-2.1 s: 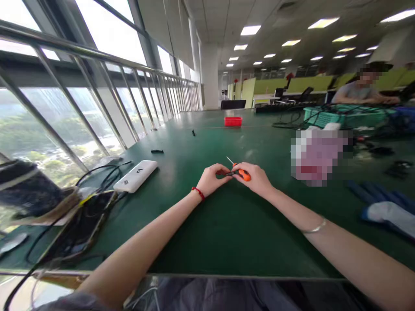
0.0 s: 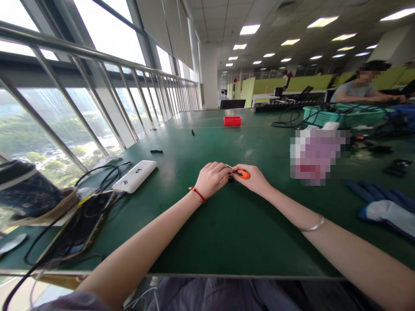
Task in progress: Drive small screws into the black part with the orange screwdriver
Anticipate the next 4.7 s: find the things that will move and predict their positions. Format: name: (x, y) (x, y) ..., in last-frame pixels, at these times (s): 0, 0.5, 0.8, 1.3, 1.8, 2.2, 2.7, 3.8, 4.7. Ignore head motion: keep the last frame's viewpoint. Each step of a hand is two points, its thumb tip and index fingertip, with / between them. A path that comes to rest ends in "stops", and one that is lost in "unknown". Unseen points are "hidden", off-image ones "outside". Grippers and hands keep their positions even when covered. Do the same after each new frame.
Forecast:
orange screwdriver: (240, 172) (242, 170) (248, 166) (246, 169) (244, 170) (245, 170) (244, 170) (244, 171) (251, 161)
small black plastic part: (230, 177) (229, 178) (229, 178) (229, 178) (229, 178) (228, 178) (168, 164) (169, 167) (221, 177)
thin black plastic piece: hidden (222, 170) (186, 156) (174, 158) (193, 161) hidden hidden hidden hidden
left hand: (228, 175)/(230, 172) (221, 172)/(222, 171) (187, 159)/(186, 159) (176, 161)/(175, 160) (195, 162)/(194, 163) (227, 181)/(229, 181) (168, 165)/(165, 165) (170, 166)/(165, 168) (221, 180)/(221, 178)
right hand: (232, 176)/(232, 175) (235, 173)/(233, 171) (243, 169)/(241, 169) (241, 173)/(238, 172) (241, 175)/(238, 173) (241, 175)/(238, 172) (241, 175)/(237, 173) (241, 176)/(237, 174) (245, 160)/(246, 156)

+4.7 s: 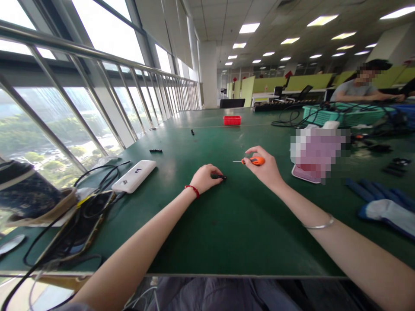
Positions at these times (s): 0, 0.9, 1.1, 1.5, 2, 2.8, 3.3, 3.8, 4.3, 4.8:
right hand: (245, 160)/(246, 156) (248, 157)/(253, 161) (248, 157)/(253, 161) (251, 156)/(251, 157) (251, 157)/(251, 148) (245, 159)/(245, 155) (244, 156)/(245, 162) (251, 154)/(252, 166) stops

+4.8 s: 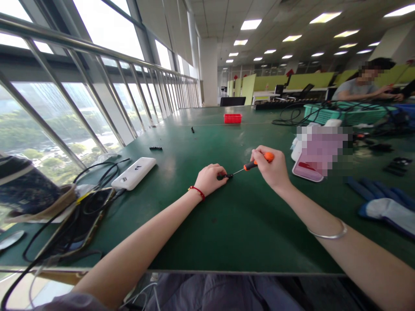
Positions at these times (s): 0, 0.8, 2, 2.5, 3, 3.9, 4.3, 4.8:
right hand: (253, 151)/(254, 164) (249, 158)/(251, 147) (247, 158)/(250, 149) (248, 156)/(252, 143) (248, 155)/(251, 148) (249, 153)/(250, 154) (248, 153)/(249, 154) (246, 156)/(247, 155)

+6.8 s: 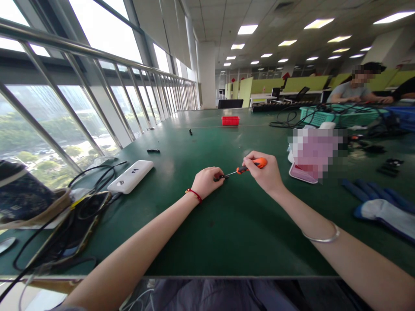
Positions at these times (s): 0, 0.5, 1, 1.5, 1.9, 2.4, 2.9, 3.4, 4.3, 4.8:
orange screwdriver: (246, 168) (248, 168) (247, 168) (244, 166) (243, 167) (241, 164) (243, 172) (242, 173) (238, 169) (237, 175)
small black plastic part: (220, 177) (220, 177) (220, 177) (220, 177) (220, 177) (220, 177) (219, 177) (219, 176) (225, 169) (227, 177)
right hand: (245, 160)/(246, 169) (246, 160)/(247, 169) (247, 161)/(249, 169) (243, 165)/(245, 159) (241, 165)/(245, 156) (238, 168)/(243, 151) (236, 168)/(240, 157) (234, 170)/(235, 164) (230, 175)/(230, 169) (231, 181)/(229, 178)

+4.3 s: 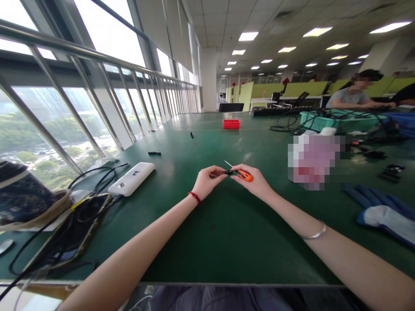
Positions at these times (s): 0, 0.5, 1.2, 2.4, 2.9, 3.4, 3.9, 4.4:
orange screwdriver: (240, 173) (239, 179) (239, 179) (238, 179) (243, 174) (248, 171) (246, 173) (246, 173)
small black plastic part: (226, 173) (229, 180) (229, 181) (229, 180) (228, 182) (216, 171) (166, 169) (164, 171)
left hand: (227, 176)/(226, 174) (228, 183)/(228, 183) (227, 183)/(229, 182) (226, 183)/(227, 182) (225, 181)/(224, 181) (216, 174)/(216, 174) (169, 168)/(165, 168) (166, 167)/(160, 169)
right hand: (232, 178)/(231, 173) (232, 185)/(230, 182) (232, 185)/(231, 181) (232, 183)/(230, 180) (236, 179)/(235, 176) (243, 174)/(242, 174) (242, 176)/(240, 176) (242, 177)/(240, 177)

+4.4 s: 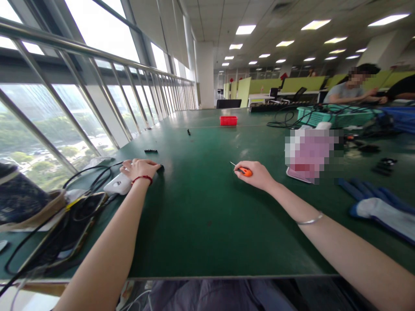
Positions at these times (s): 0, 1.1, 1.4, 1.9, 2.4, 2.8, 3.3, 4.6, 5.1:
orange screwdriver: (242, 169) (242, 168) (248, 162) (249, 167) (250, 166) (250, 166) (248, 165) (259, 157) (259, 153)
small black plastic part: (160, 168) (201, 167) (221, 179) stops
left hand: (162, 164)/(156, 167) (202, 169)/(201, 169) (223, 182)/(224, 181) stops
right hand: (238, 173)/(236, 173) (235, 172)/(233, 168) (244, 158)/(249, 165) (246, 159)/(253, 169) (247, 159)/(253, 169) (248, 158)/(253, 168) (244, 160)/(248, 160) (261, 147)/(260, 155) (263, 146)/(262, 152)

